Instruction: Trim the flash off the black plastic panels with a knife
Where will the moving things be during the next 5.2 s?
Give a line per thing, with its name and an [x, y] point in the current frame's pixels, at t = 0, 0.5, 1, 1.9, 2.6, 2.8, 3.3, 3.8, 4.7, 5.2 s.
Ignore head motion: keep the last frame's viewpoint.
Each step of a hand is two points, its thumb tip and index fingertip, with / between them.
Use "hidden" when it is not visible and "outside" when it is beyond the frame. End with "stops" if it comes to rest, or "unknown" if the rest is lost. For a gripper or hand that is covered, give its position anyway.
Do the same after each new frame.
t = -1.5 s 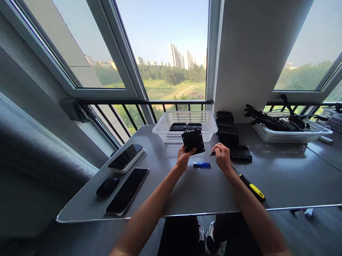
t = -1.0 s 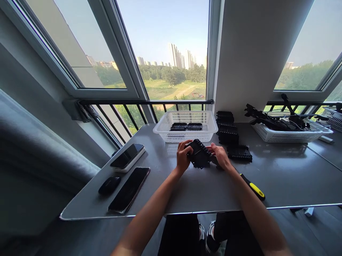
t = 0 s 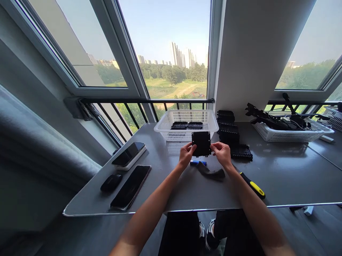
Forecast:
white marker pen: hidden hidden hidden [222, 162] [222, 145] [221, 143] [214, 148] [214, 149] [215, 153] [218, 148]
right hand: [210, 145]/[210, 146] [205, 149]/[205, 144] [207, 148]/[207, 143] [221, 164]/[223, 160] [221, 142]/[217, 137] [213, 146]/[213, 144] [206, 150]/[207, 154] [206, 151]/[207, 154] [207, 151]/[207, 151] [211, 146]/[210, 143]

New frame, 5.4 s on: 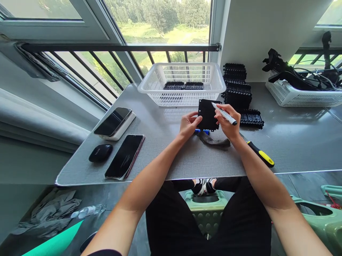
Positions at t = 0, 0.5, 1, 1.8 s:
black plastic panel: [208, 114] [210, 115] [198, 109] [201, 111]
white marker pen: [224, 114] [230, 113] [217, 107] hidden
left hand: [204, 117]/[203, 114] [205, 117]/[204, 114] [190, 109]/[192, 109] [194, 105]/[194, 111]
right hand: [216, 111]/[215, 107] [223, 108]/[221, 105] [217, 116]/[210, 108] [213, 103]/[210, 107]

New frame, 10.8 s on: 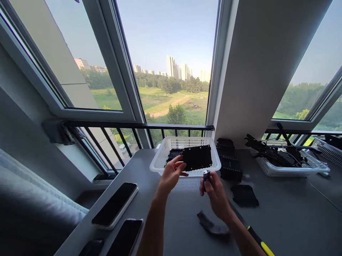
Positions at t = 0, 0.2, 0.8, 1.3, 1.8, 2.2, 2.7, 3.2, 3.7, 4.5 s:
black plastic panel: [197, 158] [198, 159] [203, 159] [202, 157] [206, 159] [210, 163] [211, 165] [207, 161] [203, 160] [208, 163]
blue lighter: [207, 179] [225, 160] [224, 160] [225, 158] [203, 171] [201, 174] [203, 174] [207, 171] [215, 166] [205, 173]
left hand: [189, 163]/[186, 156] [190, 164]/[186, 156] [194, 164]/[190, 157] [194, 161]/[191, 157] [197, 165]/[196, 161] [200, 168]/[197, 166] [201, 168]/[200, 169] [198, 166]/[199, 165] [193, 164]/[193, 163] [197, 167]/[198, 169]
right hand: [205, 181]/[203, 183] [221, 161]/[220, 162] [215, 158]/[216, 162] [218, 158]/[214, 158] [204, 165]/[202, 176] [201, 169]/[201, 178] [204, 169]/[204, 177] [210, 165]/[210, 173] [218, 161]/[218, 169] [207, 166]/[206, 174]

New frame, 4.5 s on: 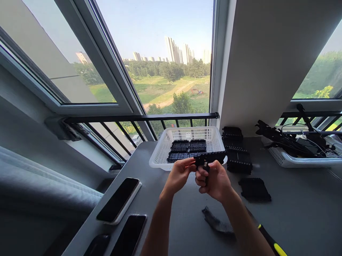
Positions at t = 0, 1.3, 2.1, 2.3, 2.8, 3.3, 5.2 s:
black plastic panel: [210, 159] [204, 158] [203, 157] [206, 157] [207, 159] [206, 159] [199, 152]
blue lighter: [206, 174] [227, 158] [206, 170] [207, 171] [210, 171] [211, 170] hidden
left hand: [197, 166]/[198, 167] [199, 161]/[201, 157] [197, 165]/[197, 161] [197, 167]/[199, 163] [198, 168]/[201, 166] [197, 167]/[200, 164] [191, 157]/[190, 156]
right hand: [209, 165]/[208, 175] [215, 157]/[220, 156] [206, 160]/[205, 171] [207, 162]/[206, 172] [210, 163]/[210, 170] [213, 160]/[211, 167] unknown

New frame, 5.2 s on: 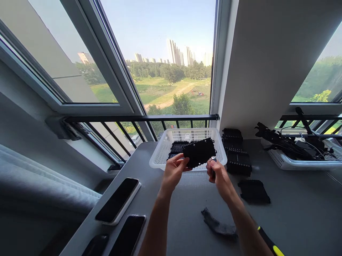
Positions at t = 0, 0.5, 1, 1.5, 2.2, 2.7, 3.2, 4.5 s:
black plastic panel: [199, 153] [210, 159] [211, 161] [203, 159] [205, 159] [205, 159] [199, 154] [199, 165]
blue lighter: hidden [201, 177] [204, 175] [214, 168] [209, 171] [207, 170] [216, 161] [214, 164]
left hand: [192, 158]/[191, 157] [199, 163]/[198, 167] [198, 164]/[200, 169] [192, 162]/[190, 166] [194, 162]/[195, 166] [196, 161]/[196, 159] [193, 160]/[184, 151] [188, 156]/[188, 156]

